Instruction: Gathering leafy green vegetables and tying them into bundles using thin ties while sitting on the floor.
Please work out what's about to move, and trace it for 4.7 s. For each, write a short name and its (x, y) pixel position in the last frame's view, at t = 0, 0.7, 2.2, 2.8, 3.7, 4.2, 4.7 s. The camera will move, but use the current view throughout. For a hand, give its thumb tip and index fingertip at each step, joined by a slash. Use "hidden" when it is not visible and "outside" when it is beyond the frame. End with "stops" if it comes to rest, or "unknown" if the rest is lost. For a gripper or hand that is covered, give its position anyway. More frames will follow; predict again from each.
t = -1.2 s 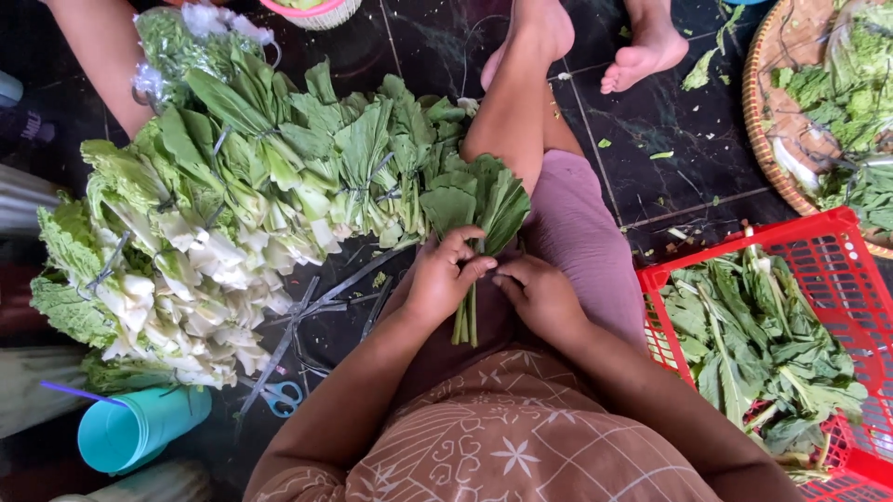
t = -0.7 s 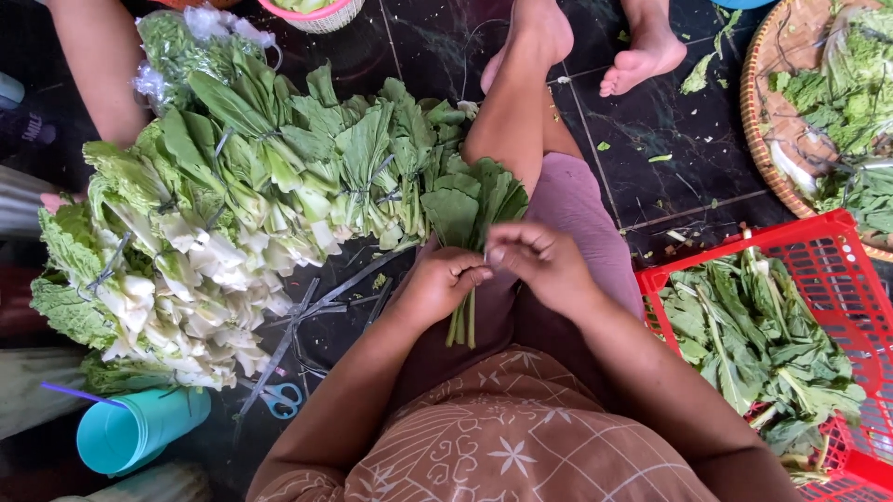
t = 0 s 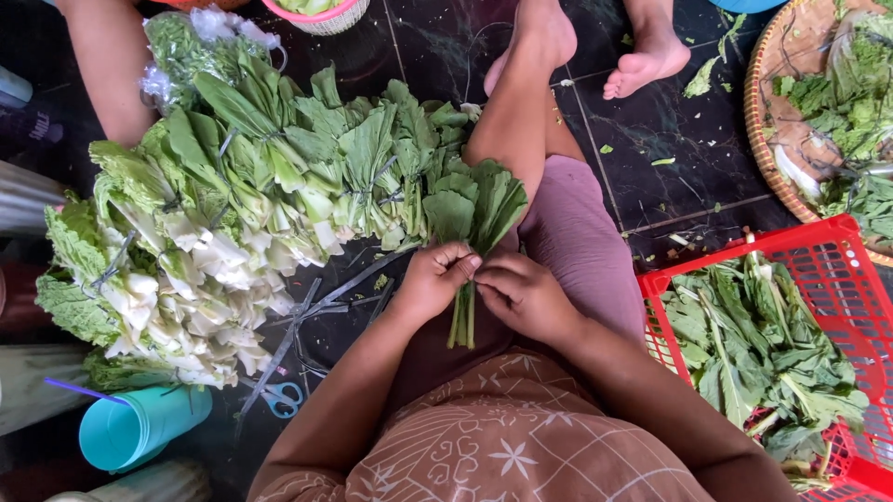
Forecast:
thin grey tie: (474, 273) hidden (498, 253) (473, 266) (474, 263) stops
left hand: (478, 257)/(476, 272) (483, 264)/(480, 269) (485, 267)/(475, 255) (475, 260)/(474, 271) (476, 268)/(464, 246) (468, 263)/(466, 260) (477, 264)/(472, 266)
right hand: (481, 282)/(476, 279) (490, 273)/(492, 271) (516, 266)/(513, 260) (480, 274)/(481, 257) (483, 265)/(485, 256) (481, 264)/(480, 261) (483, 262)/(479, 266)

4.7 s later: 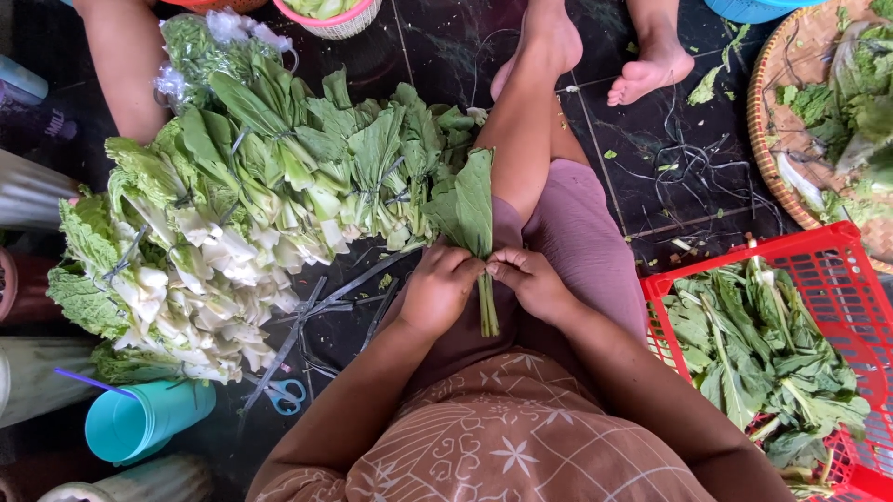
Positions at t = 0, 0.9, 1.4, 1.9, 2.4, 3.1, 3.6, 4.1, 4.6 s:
bunch of leafy greens: (477, 237) (475, 236) (322, 127) (327, 143) stops
thin grey tie: (486, 264) hidden hidden hidden (345, 176) stops
thin grey tie: hidden hidden hidden hidden (674, 166) (550, 276) (586, 250) stops
left hand: (482, 266)/(477, 267) (485, 272)/(465, 241) (367, 185)/(328, 163) (397, 199)/(371, 169) (495, 239)/(494, 215) (494, 281)/(502, 274) (427, 328)/(430, 321) (444, 317)/(444, 275) (492, 330)/(500, 298)
right hand: (487, 264)/(484, 268) (498, 265)/(493, 258) (513, 252)/(503, 234) (597, 197)/(592, 183) (637, 175)/(654, 179) (618, 277)/(613, 270) (642, 337)/(636, 332) (770, 310)/(810, 307) (792, 308)/(795, 312)

